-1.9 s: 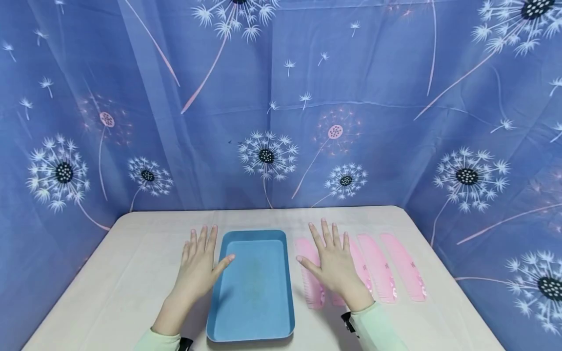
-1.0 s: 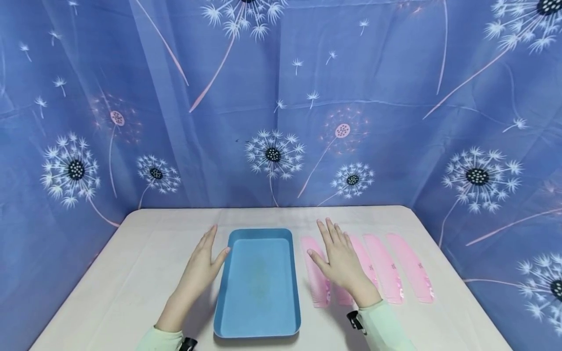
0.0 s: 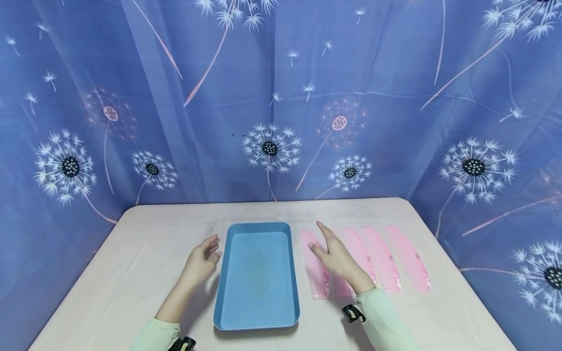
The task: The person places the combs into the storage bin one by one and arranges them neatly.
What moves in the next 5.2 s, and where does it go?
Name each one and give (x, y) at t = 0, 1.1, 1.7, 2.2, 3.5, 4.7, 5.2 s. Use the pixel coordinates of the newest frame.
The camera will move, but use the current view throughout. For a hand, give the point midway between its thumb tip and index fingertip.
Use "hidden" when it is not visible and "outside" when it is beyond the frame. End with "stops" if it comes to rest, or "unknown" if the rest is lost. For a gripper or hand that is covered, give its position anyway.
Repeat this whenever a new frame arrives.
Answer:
pink plastic comb: (315, 264) (315, 264) (315, 264) (313, 263) (313, 261) (296, 256) (277, 259)
left hand: (220, 245) (226, 258) stops
right hand: (317, 233) (317, 249) (319, 254) (318, 255) (324, 250) (306, 244) (287, 247)

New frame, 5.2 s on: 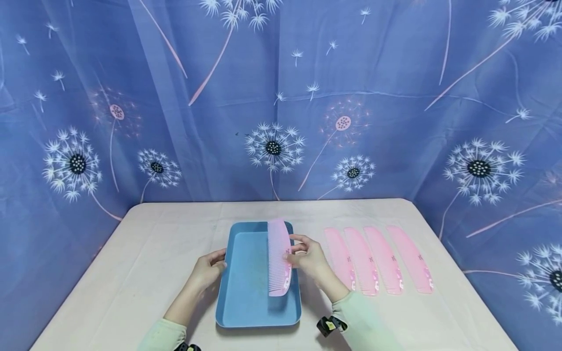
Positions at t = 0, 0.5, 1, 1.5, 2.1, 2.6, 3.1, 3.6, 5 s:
pink plastic comb: (279, 257) (264, 260) (255, 265) (249, 270) (246, 270) (244, 271) stops
right hand: (290, 246) (274, 249) (264, 254) (259, 260) (258, 264) (255, 265) (253, 268) (256, 263) (321, 230)

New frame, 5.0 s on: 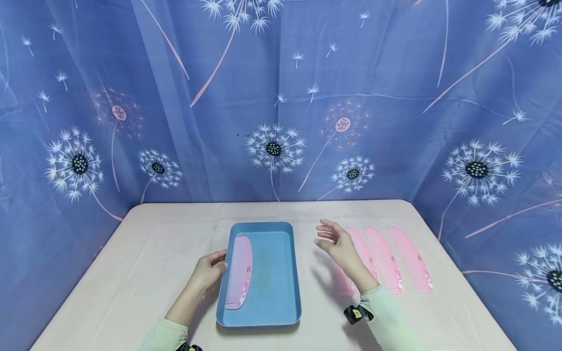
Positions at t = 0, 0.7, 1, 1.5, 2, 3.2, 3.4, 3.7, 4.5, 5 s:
pink plastic comb: (342, 263) (342, 263) (342, 263) (342, 263) (342, 263) (336, 260) (336, 261) (333, 257) (325, 252) (316, 252)
right hand: (321, 230) (341, 240) (343, 244) (344, 249) (345, 252) (343, 251) (344, 248) (343, 247) (336, 242) (328, 242)

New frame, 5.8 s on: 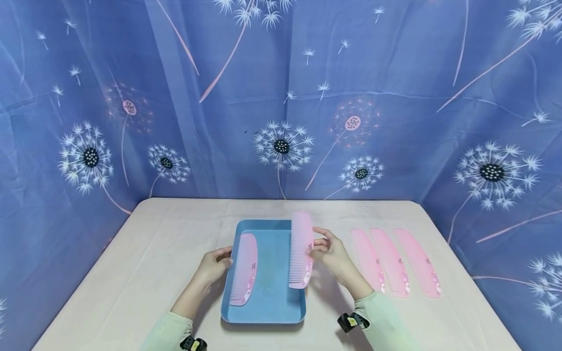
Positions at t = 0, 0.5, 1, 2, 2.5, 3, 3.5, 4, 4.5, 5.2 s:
pink plastic comb: (301, 251) (288, 255) (273, 258) (269, 265) stops
right hand: (313, 241) (298, 244) (285, 248) (280, 255) (279, 258) (278, 259) (277, 258) (292, 247) (318, 239) (347, 236)

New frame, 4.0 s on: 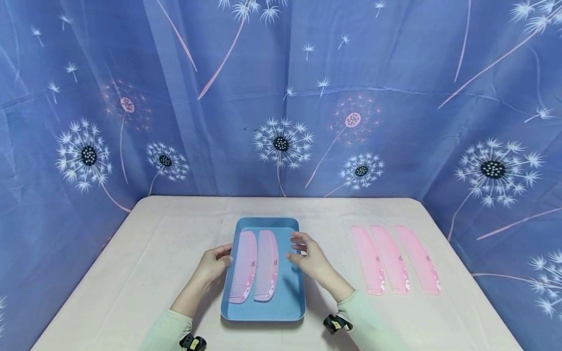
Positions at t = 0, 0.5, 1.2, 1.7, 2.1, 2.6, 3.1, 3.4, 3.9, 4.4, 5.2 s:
right hand: (292, 245) (318, 237) (347, 234) (360, 239) (369, 239) (371, 241) (373, 247) (373, 250) stops

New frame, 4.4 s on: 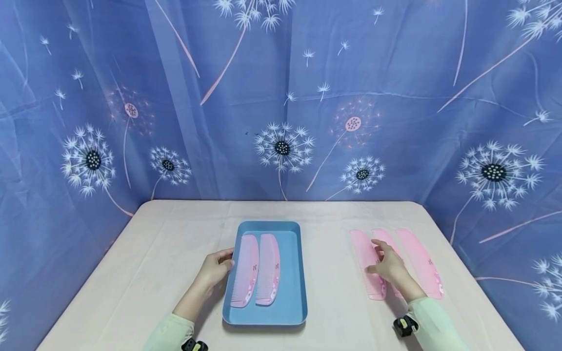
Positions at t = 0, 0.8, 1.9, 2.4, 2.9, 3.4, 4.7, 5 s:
pink plastic comb: (370, 264) (369, 264) (350, 257) (337, 253) (325, 252) (314, 255) (300, 264) (288, 268)
right hand: (373, 256) (375, 257) (361, 248) (349, 244) (337, 244) (325, 247) (314, 250) (318, 249)

